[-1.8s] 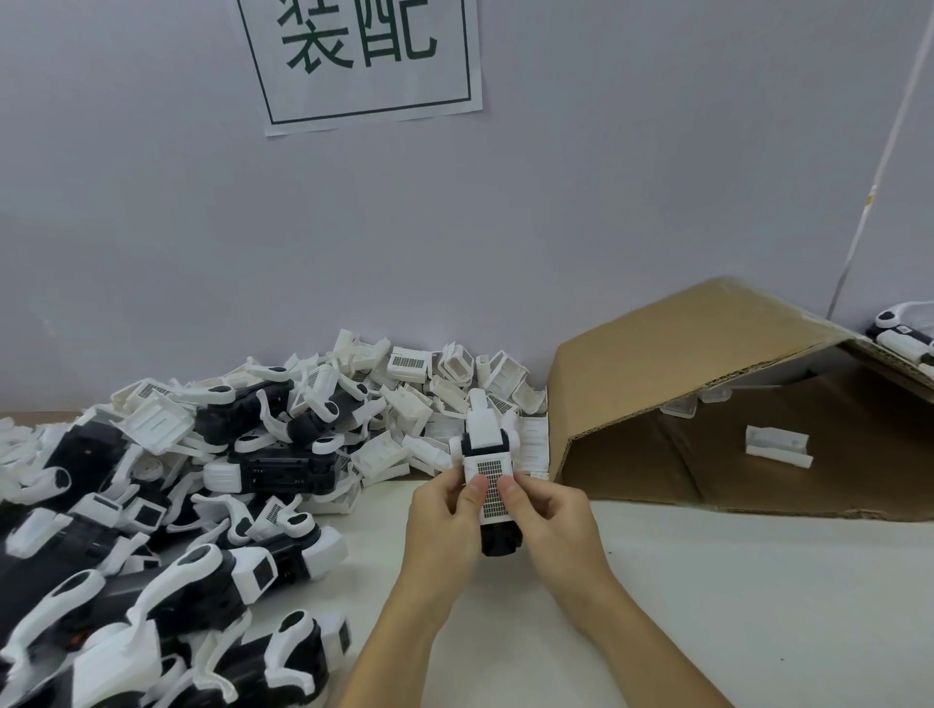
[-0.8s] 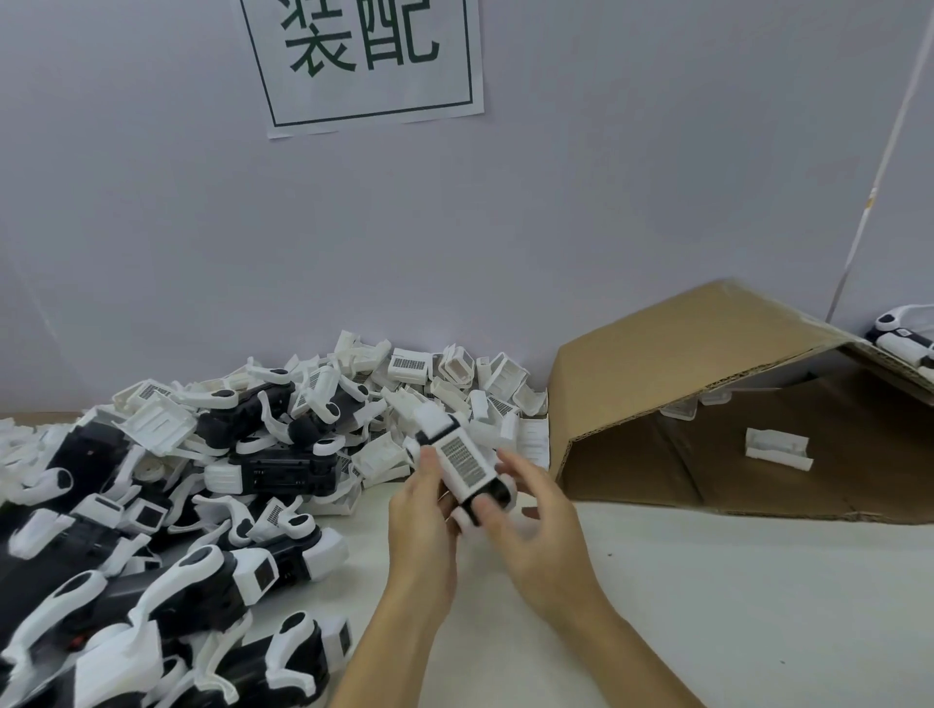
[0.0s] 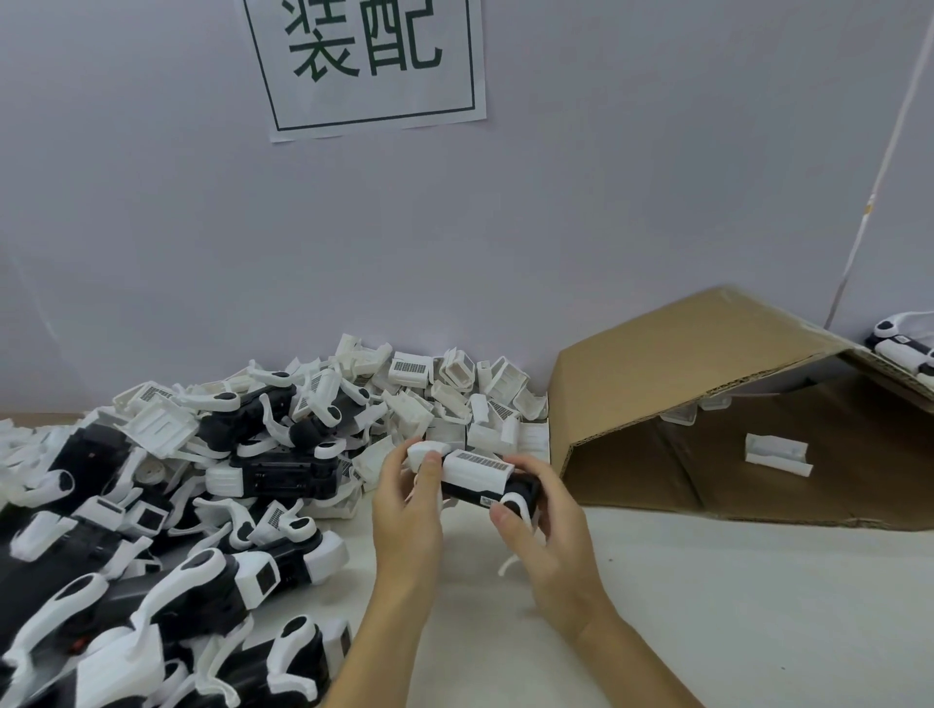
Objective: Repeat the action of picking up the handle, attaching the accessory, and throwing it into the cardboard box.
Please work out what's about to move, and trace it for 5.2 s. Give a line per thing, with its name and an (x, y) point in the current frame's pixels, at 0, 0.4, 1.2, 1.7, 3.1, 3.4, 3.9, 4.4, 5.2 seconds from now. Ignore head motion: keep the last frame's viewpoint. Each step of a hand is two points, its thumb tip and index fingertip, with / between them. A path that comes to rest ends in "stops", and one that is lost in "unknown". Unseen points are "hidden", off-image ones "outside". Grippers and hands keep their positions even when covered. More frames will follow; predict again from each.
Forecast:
black and white plastic handle body: (476, 477) (453, 482) (855, 291) hidden hidden hidden hidden hidden hidden
black and white plastic handle body: hidden hidden hidden hidden (465, 402) (502, 456) (475, 457) (477, 461) (499, 463)
left hand: (429, 452)/(437, 437) (412, 442)/(404, 441) (380, 471)/(397, 452) (440, 499)/(457, 486) (399, 384)/(418, 413) (462, 484)/(472, 484) (463, 454)/(491, 465) (463, 446)/(487, 459) (496, 455)/(508, 465)
right hand: (494, 507)/(498, 461) (474, 515)/(476, 462) (639, 358)/(610, 341) (510, 517)/(481, 511) (514, 513)/(484, 503) (513, 476)/(505, 454) (498, 496)/(495, 449) (520, 481)/(508, 459) (480, 508)/(496, 459)

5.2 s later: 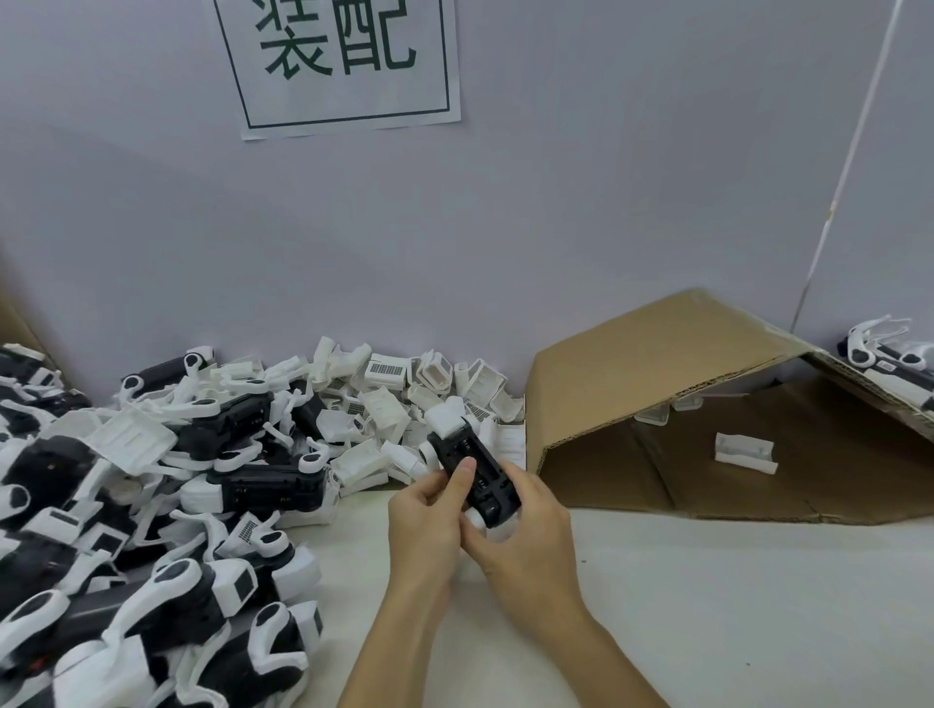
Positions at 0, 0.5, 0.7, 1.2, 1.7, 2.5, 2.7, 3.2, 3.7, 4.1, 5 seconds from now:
black and white plastic handle body: (474, 467) (515, 481) (510, 481) (469, 458) (424, 471) (464, 468) (465, 468) (465, 466) (463, 464) (465, 462) (419, 458)
left hand: (471, 459)/(483, 469) (483, 504)/(508, 491) (478, 506)/(507, 491) (456, 468)/(475, 457) (438, 450)/(437, 456) (440, 464)/(460, 446) (443, 467)/(462, 447) (443, 464)/(464, 444) (438, 464)/(464, 448) (445, 464)/(472, 446) (408, 450)/(446, 452)
right hand: (454, 514)/(471, 463) (479, 482)/(529, 440) (481, 479)/(518, 448) (494, 476)/(513, 440) (512, 488)/(489, 476) (470, 507)/(465, 482) (470, 515)/(462, 484) (480, 511)/(466, 480) (473, 516)/(462, 482) (483, 514)/(468, 478) (511, 509)/(488, 470)

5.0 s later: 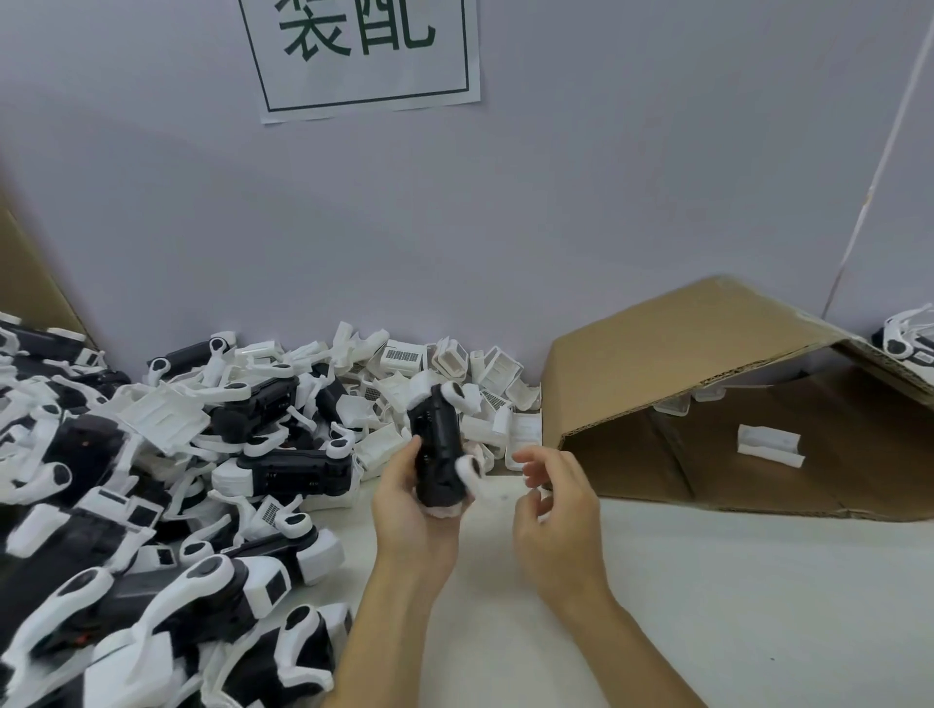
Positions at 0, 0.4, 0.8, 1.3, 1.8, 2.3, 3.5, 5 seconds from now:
black and white plastic handle body: (438, 445) (428, 442) (411, 442) (414, 443) (425, 441) (425, 446) (453, 443) (490, 447)
white cover with barcode pattern: hidden hidden hidden hidden (510, 436) (522, 533) (526, 473) (496, 459)
left hand: (426, 437)/(465, 440) (419, 435)/(456, 430) (406, 434)/(422, 432) (411, 438)/(427, 436) (422, 437)/(438, 439) (423, 440)/(441, 444) (447, 441)/(460, 434) (499, 449)/(496, 426)
right hand: (529, 498)/(506, 458) (538, 491)/(516, 464) (495, 420)/(486, 396) (491, 422)/(498, 434) (502, 446)/(516, 425) (545, 541)/(508, 499) (510, 483)/(534, 428) (495, 480)/(510, 438)

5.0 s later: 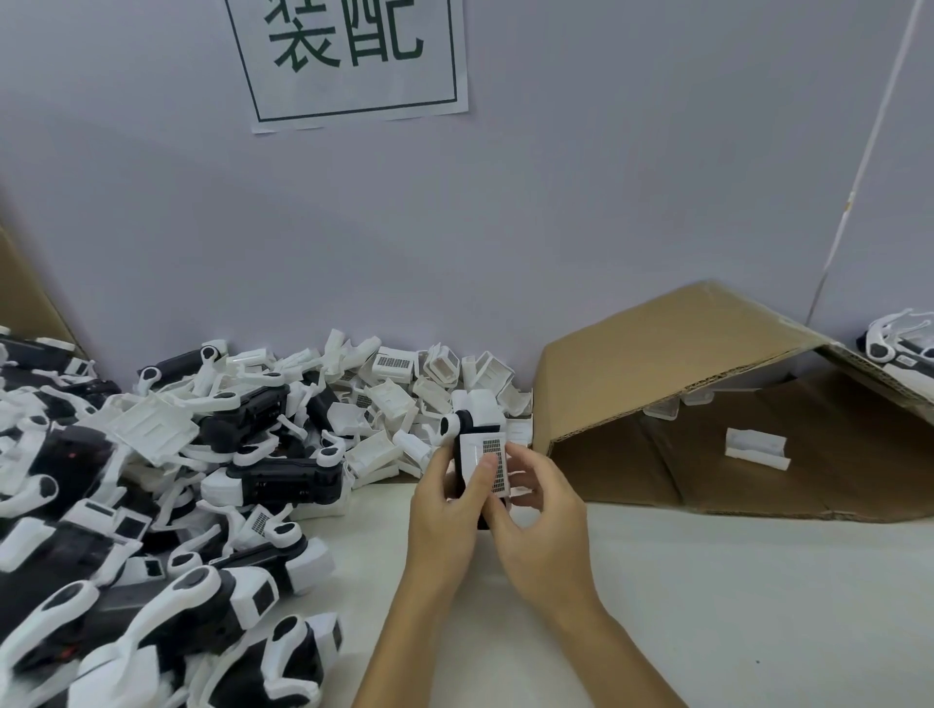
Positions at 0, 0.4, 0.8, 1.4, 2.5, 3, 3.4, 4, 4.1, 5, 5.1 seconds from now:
black and white plastic handle body: (479, 453) (510, 477) (500, 481) (502, 476) (491, 465) (495, 466) (499, 473) (500, 440) (509, 451) (486, 468) (504, 406)
white cover with barcode pattern: (485, 464) (510, 486) (500, 485) (502, 479) (491, 466) (495, 469) (499, 479) (502, 434) (506, 441) hidden hidden
left hand: (488, 454)/(485, 432) (506, 471)/(519, 452) (483, 449)/(511, 472) (488, 444)/(521, 458) (478, 466)/(503, 455) (483, 473)/(502, 457) (484, 453)/(509, 464) (451, 443)/(485, 440) (439, 458)/(469, 471) (385, 450)/(375, 425) (378, 460)/(373, 433)
right hand: (484, 486)/(499, 444) (513, 455)/(489, 445) (510, 449)/(485, 461) (514, 453)/(485, 460) (505, 466)/(490, 455) (504, 470)/(490, 457) (511, 457)/(488, 463) (488, 476)/(522, 431) (503, 468)/(529, 437) (504, 462)/(487, 497) (507, 406)/(490, 418)

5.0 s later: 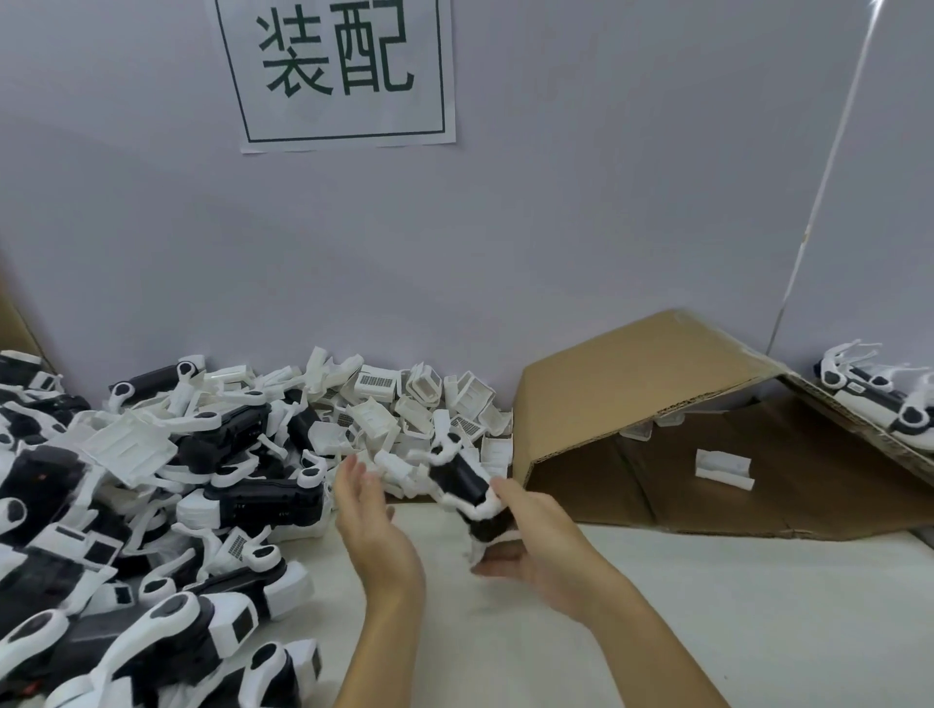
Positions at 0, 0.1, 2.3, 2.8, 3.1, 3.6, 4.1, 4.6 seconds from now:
black and white plastic handle body: (467, 489) (485, 429) hidden hidden hidden hidden hidden hidden
black and white plastic handle body: (255, 504) (255, 504) (374, 376) (467, 489) (452, 478) (460, 482) (454, 477) (497, 501)
left hand: (367, 471)/(358, 446) (360, 481)/(355, 454) (422, 514)/(435, 498) (440, 469)/(469, 493) (448, 464)/(457, 468) (454, 465)/(466, 471) (453, 475)/(460, 464) (464, 522)/(490, 505)
right hand: (485, 483)/(468, 519) (489, 428)/(472, 440) (378, 403)/(375, 387) (469, 508)/(458, 496) (440, 531)/(475, 467) (443, 540)/(471, 512) (435, 545)/(456, 484) (469, 499)/(506, 462)

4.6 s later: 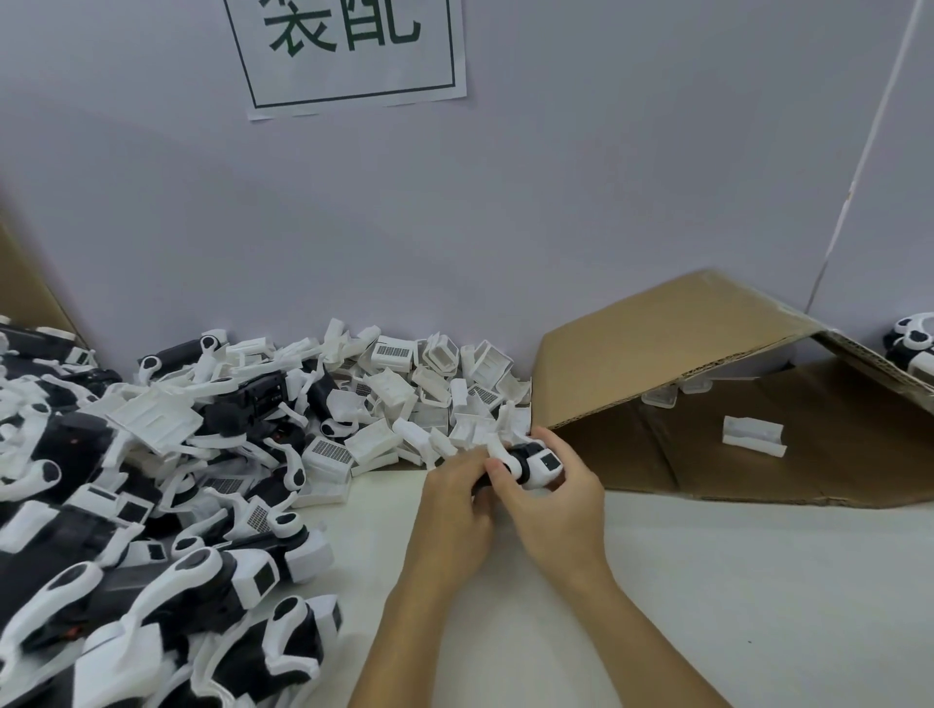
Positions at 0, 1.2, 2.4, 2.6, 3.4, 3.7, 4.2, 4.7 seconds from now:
black and white plastic handle body: (514, 466) (430, 461) (471, 447) (469, 448) (472, 449) (472, 447) (456, 444) (419, 449)
left hand: (481, 486)/(507, 470) (438, 427)/(450, 426) (454, 443)/(473, 430) (454, 445)/(472, 432) (455, 447)/(470, 436) (456, 445)/(472, 435) (462, 424)/(484, 452) (400, 435)/(433, 428)
right hand: (485, 464)/(524, 428) (511, 478)/(492, 462) (485, 488)/(478, 462) (482, 485)/(477, 463) (487, 492)/(477, 467) (491, 491)/(480, 466) (489, 494)/(475, 455) (513, 483)/(496, 458)

